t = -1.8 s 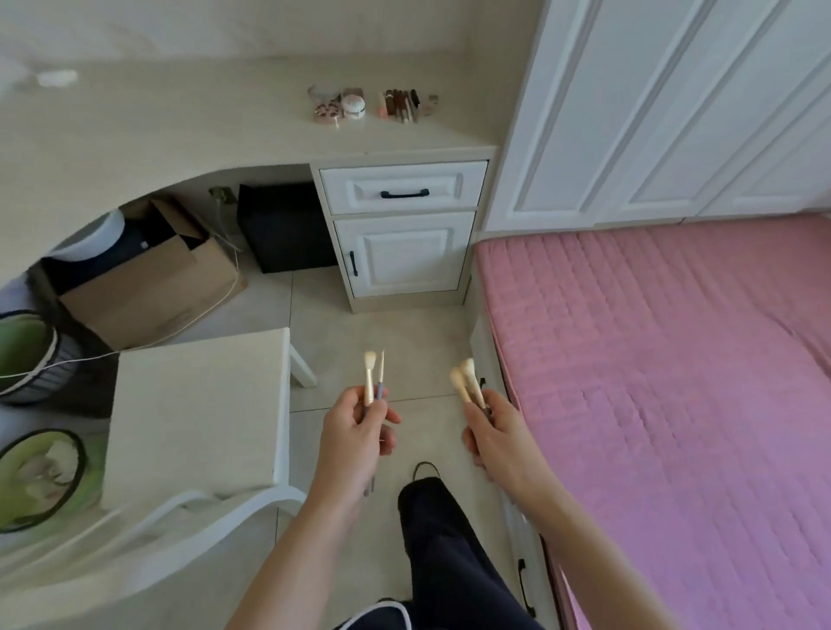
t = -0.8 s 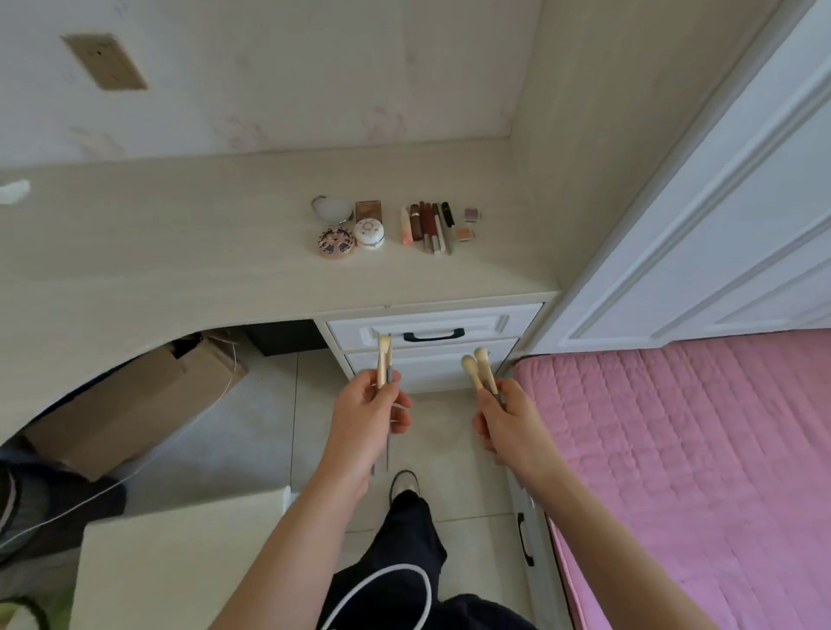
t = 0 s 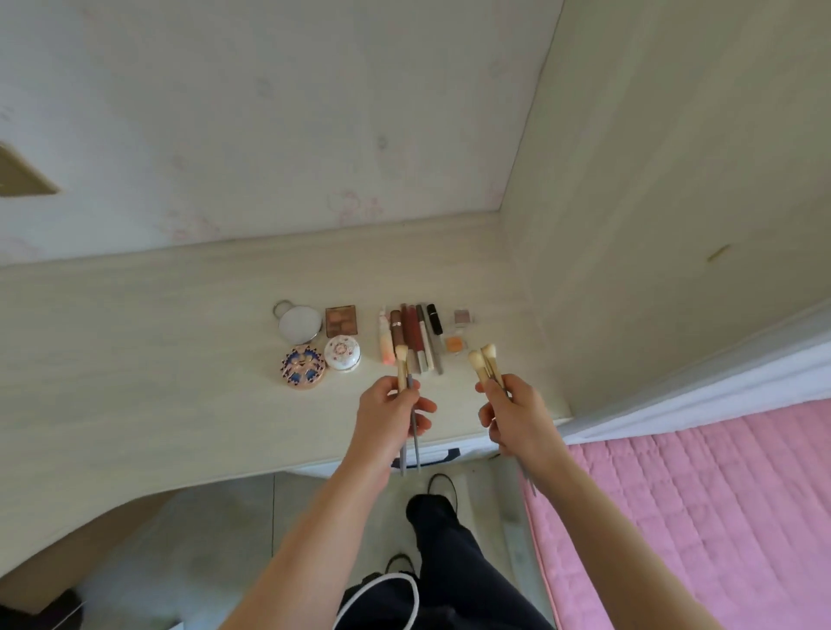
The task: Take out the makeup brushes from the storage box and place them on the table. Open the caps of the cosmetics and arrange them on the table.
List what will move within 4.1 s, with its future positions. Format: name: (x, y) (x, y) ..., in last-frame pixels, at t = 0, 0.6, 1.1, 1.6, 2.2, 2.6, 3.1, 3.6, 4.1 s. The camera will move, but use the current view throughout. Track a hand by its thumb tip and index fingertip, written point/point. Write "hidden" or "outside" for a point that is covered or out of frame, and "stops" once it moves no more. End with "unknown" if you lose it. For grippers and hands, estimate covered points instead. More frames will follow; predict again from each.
bunch of gray-handled makeup brushes: (406, 395) (482, 339) (496, 323) (497, 327) stops
bunch of gray-handled makeup brushes: (503, 396) (539, 337) (519, 321) (507, 326) stops
left hand: (411, 389)/(418, 386) (484, 332)/(489, 333) (496, 323)/(501, 323) (488, 328)/(491, 327) (484, 326)/(487, 319) (450, 322)/(460, 311) (342, 340)/(352, 332) (266, 333)/(272, 329) (283, 324)/(280, 314)
right hand: (489, 383)/(478, 392) (531, 319)/(520, 322) (514, 312)/(507, 316) (520, 314)/(520, 310) (523, 326)/(521, 323) (512, 318)/(508, 321) (412, 319)/(406, 304) (333, 335)/(334, 323) (297, 336)/(318, 305)

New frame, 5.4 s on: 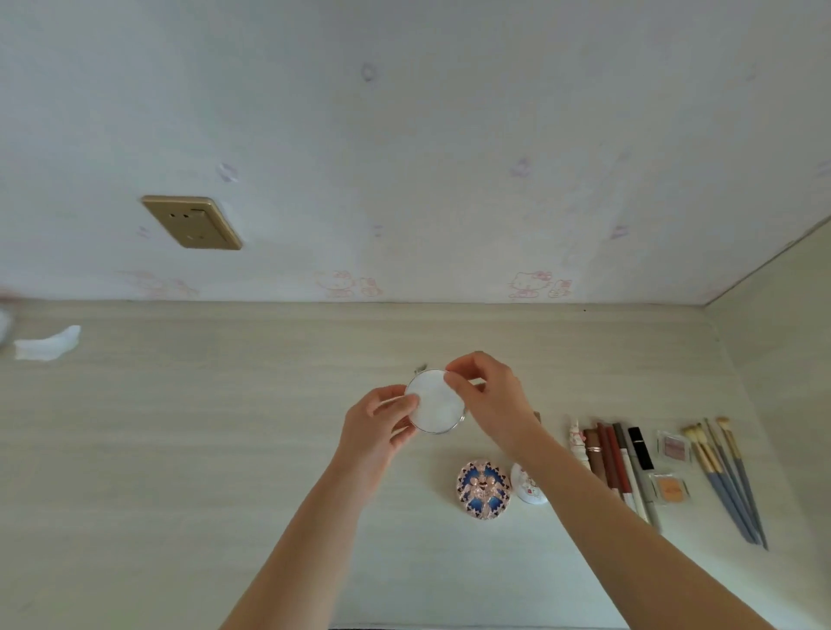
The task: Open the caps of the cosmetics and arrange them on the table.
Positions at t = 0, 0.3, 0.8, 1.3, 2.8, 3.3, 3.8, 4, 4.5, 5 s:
round silver compact with white lid: (435, 401) (374, 394) (240, 452) (212, 482) (222, 493) (203, 497) (202, 474) (212, 458) (245, 438) (246, 458)
left hand: (415, 398)/(411, 390) (348, 383)/(369, 382) (226, 433)/(260, 434) (207, 524)/(235, 461) (217, 538)/(232, 466) (200, 536)/(222, 463) (211, 516)/(220, 448) (226, 495)/(231, 429) (260, 466)/(270, 397) (258, 484)/(264, 400)
right hand: (448, 374)/(447, 372) (403, 374)/(402, 379) (233, 464)/(255, 413) (195, 517)/(223, 448) (222, 524)/(226, 446) (205, 529)/(190, 451) (213, 486)/(201, 432) (223, 458)/(217, 419) (255, 430)/(241, 407) (260, 441)/(243, 424)

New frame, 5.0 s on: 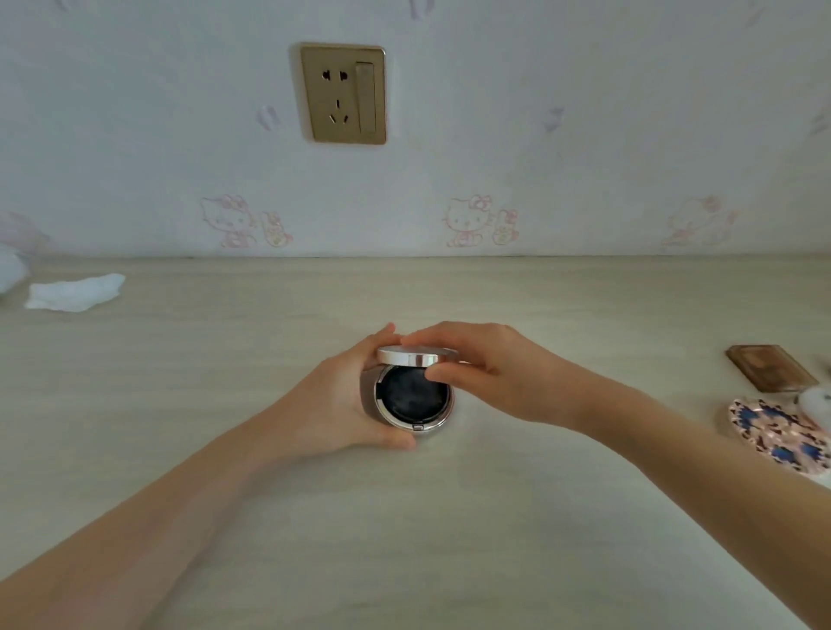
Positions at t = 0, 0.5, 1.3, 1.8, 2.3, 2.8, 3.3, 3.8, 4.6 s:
round silver compact with white lid: (413, 390) (408, 415) (408, 416) (408, 408) (400, 383) (358, 315) (346, 294) stops
left hand: (417, 449)/(408, 332) (413, 487)/(399, 346) (401, 461)/(368, 339) (398, 454)/(371, 338) (390, 420)/(359, 342) (346, 338)/(347, 315) (334, 317)/(336, 298) (374, 333)/(377, 297) (755, 473)/(737, 404)
right hand: (430, 366)/(401, 343) (425, 386)/(399, 366) (434, 392)/(420, 361) (430, 370)/(421, 351) (393, 416)/(404, 380) (359, 334)/(366, 304) (347, 314)/(359, 282) (428, 340)/(431, 295) (799, 481)/(773, 396)

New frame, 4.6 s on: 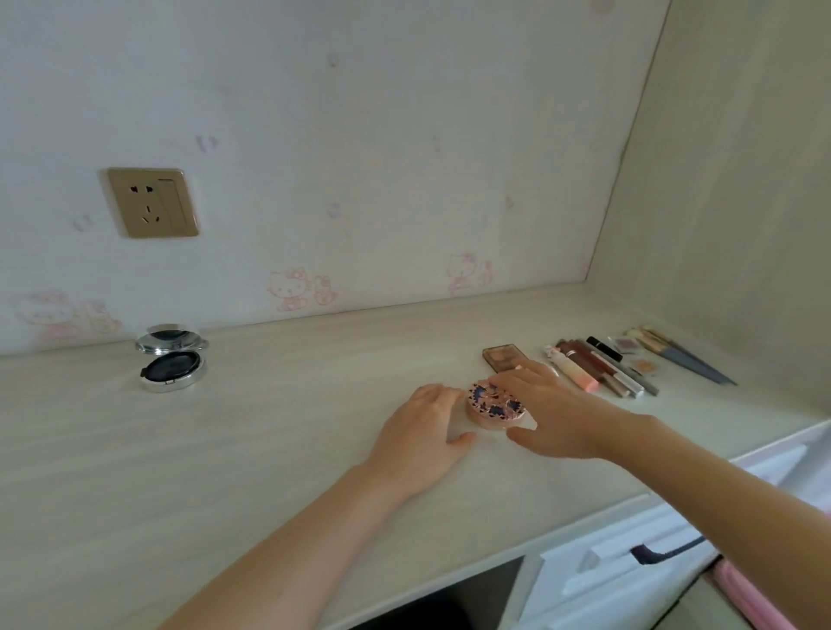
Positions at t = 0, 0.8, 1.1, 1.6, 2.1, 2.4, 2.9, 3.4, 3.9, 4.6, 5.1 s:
rose-gold compact with blue ornate lid: (495, 404) (471, 387) (421, 367) (287, 403) (214, 423) (221, 430) (233, 441) (250, 464) (259, 454) stops
left hand: (475, 426)/(464, 383) (469, 407)/(441, 359) (409, 368)/(404, 350) (276, 420)/(275, 377) (192, 445)/(208, 404) (204, 453)/(218, 407) (217, 479)/(216, 418) (251, 509)/(247, 446) (258, 501)/(241, 437) (259, 501)/(239, 446) (260, 488)/(245, 444)
right hand: (505, 426)/(487, 373) (477, 410)/(465, 359) (425, 387)/(418, 348) (282, 421)/(282, 389) (187, 465)/(212, 394) (191, 472)/(196, 401) (240, 450)/(207, 413) (256, 459)/(228, 438) (259, 404)/(251, 421) (256, 397)/(242, 405) (271, 468)/(287, 407)

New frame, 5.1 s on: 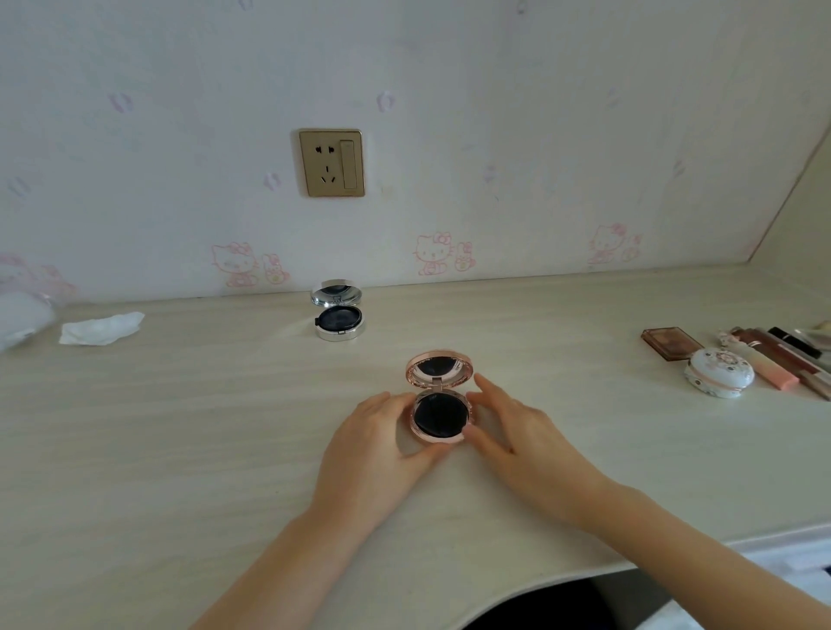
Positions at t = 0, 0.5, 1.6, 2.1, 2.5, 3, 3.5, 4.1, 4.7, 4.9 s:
rose-gold compact with blue ornate lid: (440, 405) (435, 391) (400, 315) (400, 312) stops
white floral round compact: (719, 373) (719, 373) (719, 373) (719, 373) (719, 373) (719, 373) (708, 371) (691, 366) (561, 347) (504, 349)
left hand: (462, 440)/(431, 397) (438, 415)/(428, 383) (392, 330)/(387, 322) (389, 325)/(389, 310) (416, 341)/(412, 315) (598, 385)/(586, 353) (712, 396)/(705, 356) (726, 386)/(707, 344) (576, 363)/(574, 336) (508, 361)/(517, 342)
right hand: (461, 423)/(467, 368) (446, 414)/(437, 379) (413, 328)/(407, 316) (411, 324)/(408, 307) (437, 337)/(437, 305) (640, 366)/(633, 329) (740, 389)/(717, 346) (719, 378)/(706, 342) (592, 356)/(583, 332) (535, 355)/(531, 329)

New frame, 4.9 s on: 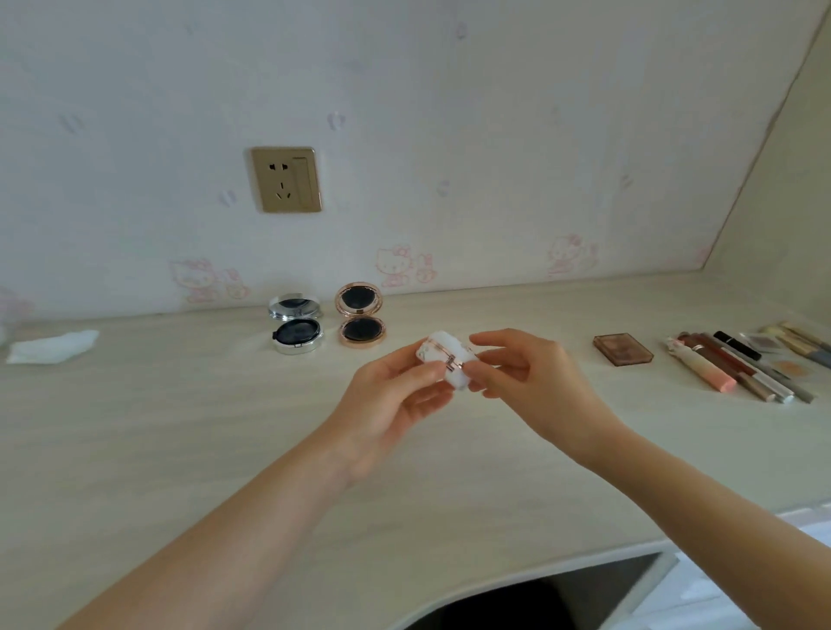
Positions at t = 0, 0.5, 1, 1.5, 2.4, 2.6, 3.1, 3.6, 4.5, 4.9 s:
white floral round compact: (447, 359) (383, 377) (381, 392) (385, 392) (388, 396) (389, 397) (389, 399) (403, 405) (413, 427) (414, 428)
left hand: (442, 370)/(454, 351) (364, 388)/(372, 364) (357, 388)/(374, 374) (388, 419)/(365, 362) (366, 403)/(372, 371) (366, 404)/(372, 370) (364, 404)/(377, 375) (397, 434)/(381, 389) (408, 469)/(373, 377) (408, 469)/(374, 377)
right hand: (466, 364)/(465, 338) (376, 389)/(379, 350) (373, 407)/(372, 364) (375, 383)/(390, 356) (362, 404)/(375, 352) (363, 418)/(373, 360) (369, 420)/(361, 357) (395, 398)/(379, 365) (398, 381)/(379, 375) (397, 373)/(379, 372)

